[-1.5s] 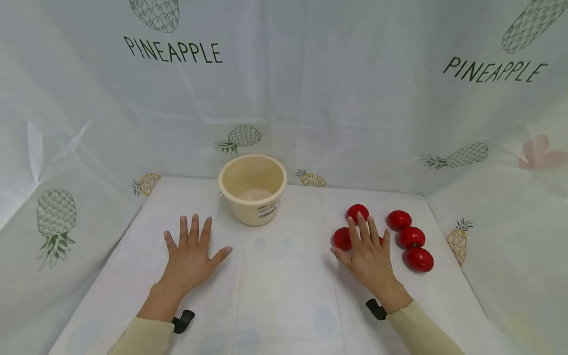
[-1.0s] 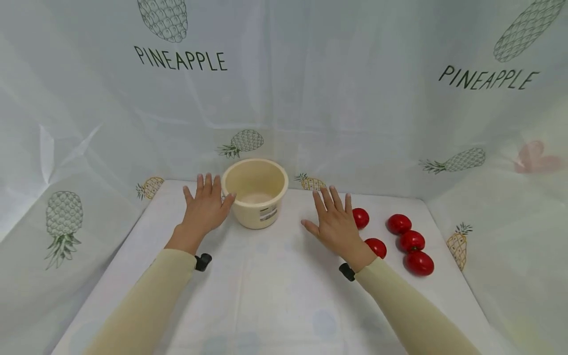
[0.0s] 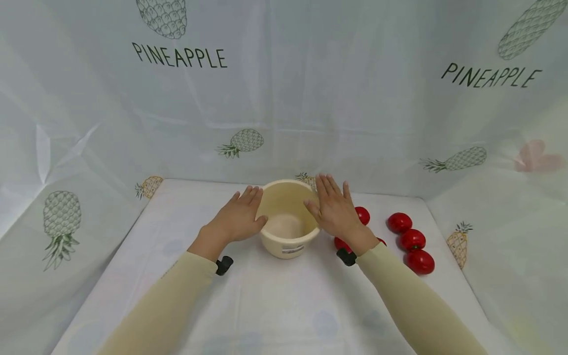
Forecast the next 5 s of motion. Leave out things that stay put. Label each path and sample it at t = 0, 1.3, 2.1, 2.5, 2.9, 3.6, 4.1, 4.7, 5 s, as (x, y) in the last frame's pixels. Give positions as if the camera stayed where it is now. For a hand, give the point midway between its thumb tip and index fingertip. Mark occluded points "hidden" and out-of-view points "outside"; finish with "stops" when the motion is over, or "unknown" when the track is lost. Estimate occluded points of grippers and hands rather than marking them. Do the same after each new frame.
cream plastic bowl: (287, 218) (277, 240) stops
red tomato: (344, 242) (344, 242) (344, 242) (344, 242) (344, 240) (337, 230) (334, 221) (287, 214) (271, 231)
left hand: (263, 204) (247, 221) unknown
right hand: (313, 190) (302, 222) (364, 233) (356, 242) (349, 245) (342, 231) (342, 224) (291, 217) (271, 234)

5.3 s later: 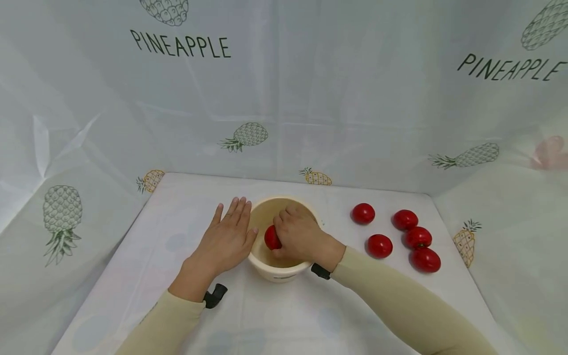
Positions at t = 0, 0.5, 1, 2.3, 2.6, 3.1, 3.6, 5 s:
red tomato: (276, 237) (274, 244) (266, 247) stops
red tomato: (363, 213) (363, 213) (363, 213) (362, 214) (359, 206) (353, 208) (346, 205) (281, 227)
right hand: (276, 240) (275, 243) (284, 218) (370, 216) (369, 211) (361, 213) (355, 209) (284, 229)

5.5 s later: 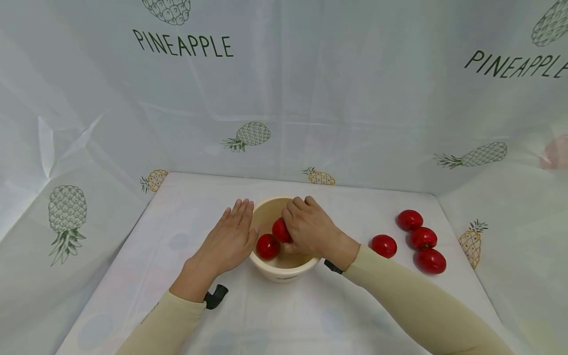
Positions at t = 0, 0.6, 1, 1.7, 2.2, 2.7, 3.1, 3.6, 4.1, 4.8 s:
red tomato: (284, 230) (289, 262) stops
red tomato: (383, 247) (383, 247) (383, 247) (383, 247) (383, 247) (381, 242) (368, 231) (356, 221) (349, 216) (321, 195)
right hand: (287, 231) (290, 230) (298, 220) (381, 221) (391, 248) (386, 249) (374, 234) (361, 224) (355, 218) (325, 196)

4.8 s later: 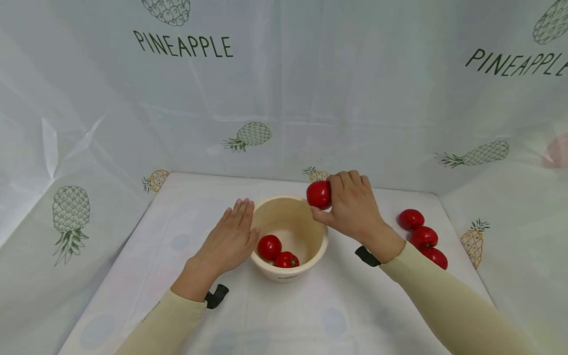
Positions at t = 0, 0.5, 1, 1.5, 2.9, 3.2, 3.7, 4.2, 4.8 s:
red tomato: (320, 194) (282, 214) (279, 224) (278, 230) (291, 235) stops
right hand: (325, 196) (285, 216) (279, 226) (278, 231) (337, 209) (375, 219) (425, 247) (438, 267) (439, 272)

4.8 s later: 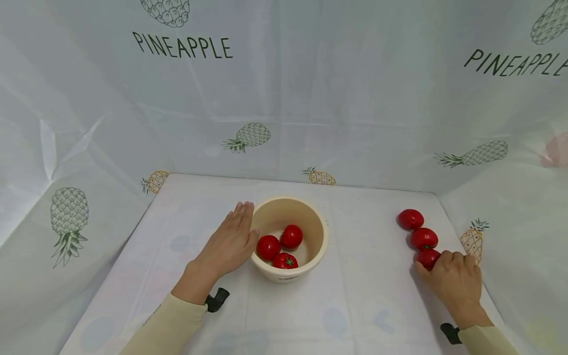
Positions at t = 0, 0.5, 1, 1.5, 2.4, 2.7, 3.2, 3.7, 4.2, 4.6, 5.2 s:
red tomato: (430, 260) (418, 262) (397, 263) (366, 254) (326, 203) (296, 223) (295, 234) (296, 242) (300, 249) stops
red tomato: (423, 240) (417, 241) (404, 243) (404, 249) (404, 249) (404, 249) (404, 249) (404, 249) (404, 249) (404, 249) hidden
right hand: (440, 272) (427, 271) (405, 270) (372, 259) (332, 207) (301, 226) (299, 237) (298, 239) (300, 235) (317, 219) (374, 227)

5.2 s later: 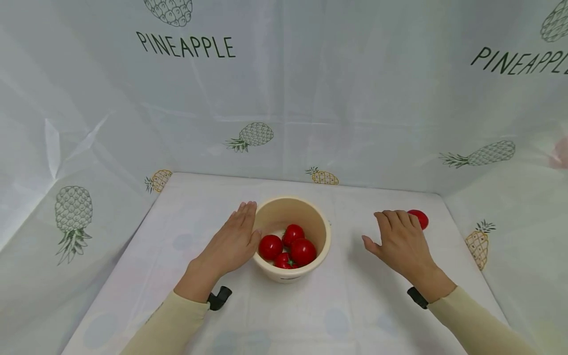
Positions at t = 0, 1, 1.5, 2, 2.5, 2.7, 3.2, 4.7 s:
red tomato: hidden (407, 251) (392, 239) (372, 227) (356, 206) (337, 198) (289, 222) (279, 244)
right hand: (377, 228) (415, 258) (401, 243) (381, 231) (363, 208) (343, 200) (293, 223) (287, 233)

